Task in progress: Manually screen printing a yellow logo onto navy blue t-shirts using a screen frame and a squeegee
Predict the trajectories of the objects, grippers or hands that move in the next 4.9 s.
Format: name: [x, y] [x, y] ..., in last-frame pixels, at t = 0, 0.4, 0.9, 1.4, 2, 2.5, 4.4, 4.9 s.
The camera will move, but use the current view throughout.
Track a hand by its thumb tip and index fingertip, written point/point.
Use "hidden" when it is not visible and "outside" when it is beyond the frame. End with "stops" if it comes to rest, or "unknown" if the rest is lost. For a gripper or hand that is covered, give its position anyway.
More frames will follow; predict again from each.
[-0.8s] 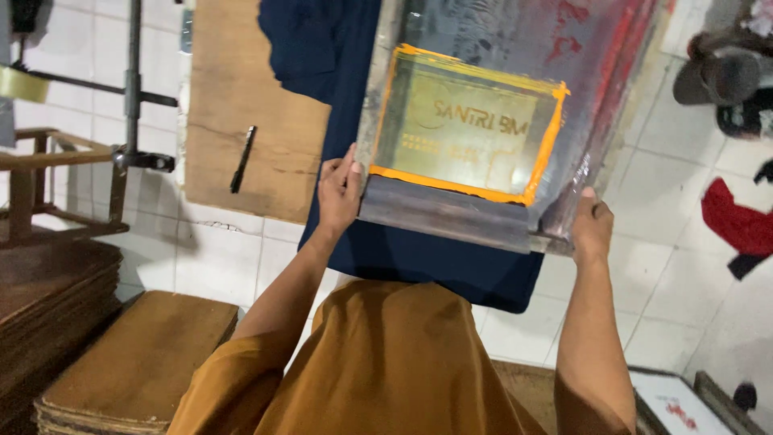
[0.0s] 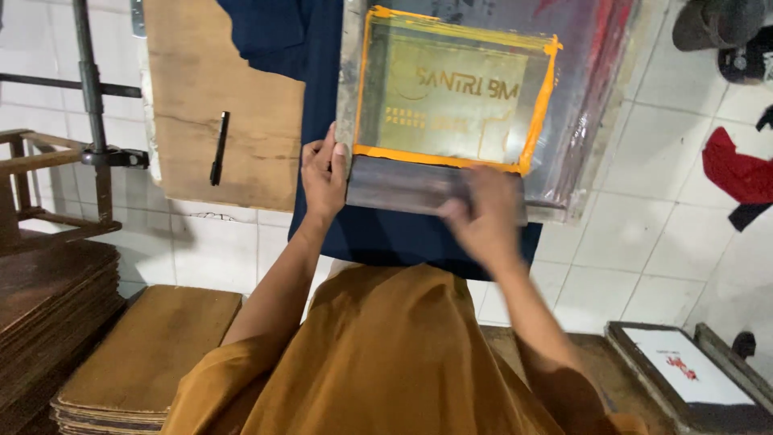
screen printing frame: [486, 73] [484, 69] [483, 48] [493, 16] [492, 17] [489, 46] [747, 376] [733, 350]
gray squeegee: [436, 191] [450, 143] [454, 59] [459, 92] [462, 91] [440, 170] [519, 416] [530, 413]
left hand: [338, 149]/[332, 125] [332, 145]/[327, 120] [333, 147]/[328, 123] [329, 139]/[325, 115] [332, 141]/[326, 116] [330, 143]/[324, 118] [477, 317]/[484, 271] [486, 311]/[492, 265]
right hand: [444, 203]/[464, 173] [444, 157]/[446, 136] [458, 74]/[467, 50] [463, 106]/[453, 87] [464, 104]/[456, 87] [438, 180]/[427, 163] unknown

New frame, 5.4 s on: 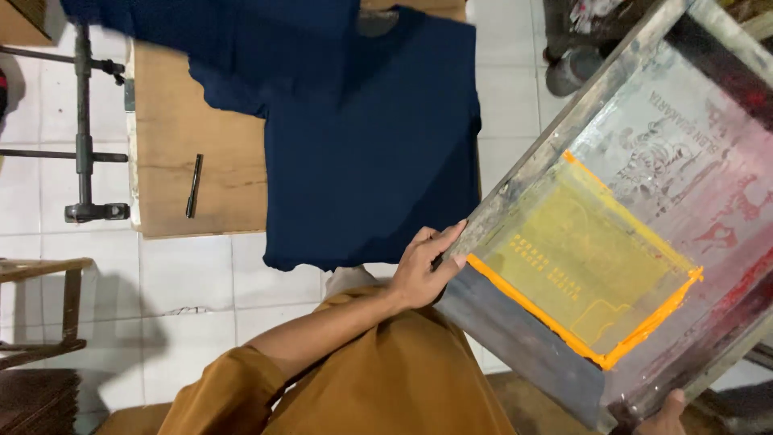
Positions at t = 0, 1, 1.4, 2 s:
screen printing frame: [646, 217] [432, 85] [427, 79] [431, 86]
gray squeegee: [522, 341] [409, 201] [408, 192] [408, 190]
left hand: [461, 257]/[461, 221] [316, 169]/[315, 154] [314, 167]/[311, 153] [317, 162]/[313, 145]
right hand: [681, 391]/[652, 395] [531, 171]/[525, 194] [529, 162]/[525, 183] [528, 165]/[523, 181]

